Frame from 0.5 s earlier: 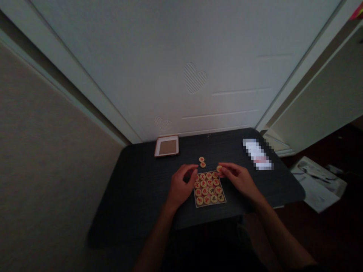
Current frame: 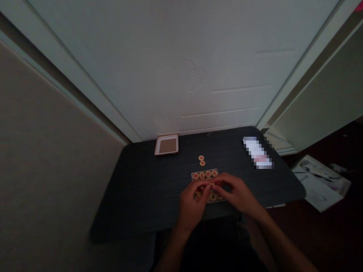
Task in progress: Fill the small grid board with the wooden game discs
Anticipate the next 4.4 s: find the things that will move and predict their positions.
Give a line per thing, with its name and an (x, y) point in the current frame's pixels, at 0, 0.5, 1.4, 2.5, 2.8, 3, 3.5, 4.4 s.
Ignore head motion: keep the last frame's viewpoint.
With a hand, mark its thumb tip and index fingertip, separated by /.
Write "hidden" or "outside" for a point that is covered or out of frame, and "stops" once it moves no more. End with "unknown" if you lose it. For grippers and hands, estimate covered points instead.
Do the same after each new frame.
round wooden game disc: (209, 185) hidden hidden (213, 197) stops
round wooden game disc: (201, 158) (201, 158) (201, 158) (201, 158) (198, 158) (195, 159) (192, 158) (190, 157)
round wooden game disc: (202, 163) (202, 163) (202, 163) (202, 163) (202, 163) (202, 163) (202, 163) (216, 156)
left hand: (209, 188)/(210, 185) (206, 193)/(210, 187) (212, 204)/(218, 200) (199, 158)/(205, 154) (195, 161)/(202, 156) (195, 163)/(199, 157) (193, 160)/(196, 154) (193, 156)/(192, 155)
right hand: (214, 189)/(210, 185) (218, 189)/(214, 187) (227, 192)/(216, 191) (231, 181)/(225, 179) (232, 181)/(227, 179) (231, 181)/(226, 180) (212, 163)/(209, 160) (215, 157)/(213, 155)

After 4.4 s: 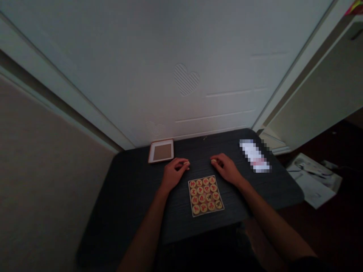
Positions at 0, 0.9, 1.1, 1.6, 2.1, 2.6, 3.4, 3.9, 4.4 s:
round wooden game disc: (187, 164) (209, 195) stops
round wooden game disc: (213, 161) (216, 160) (216, 161) (216, 160) (217, 159) (221, 166) (221, 202) (220, 203) (218, 205)
left hand: (189, 163)/(188, 162) (211, 196)/(212, 197) (210, 197)/(211, 197) (201, 182)/(201, 179) (184, 171)/(185, 165) stops
right hand: (213, 162)/(210, 161) (216, 161)/(212, 160) (216, 162)/(212, 160) (216, 161)/(212, 159) (216, 162)/(214, 157) (220, 168)/(219, 163) (222, 205)/(219, 204) (223, 202)/(222, 202) (219, 206)/(218, 206)

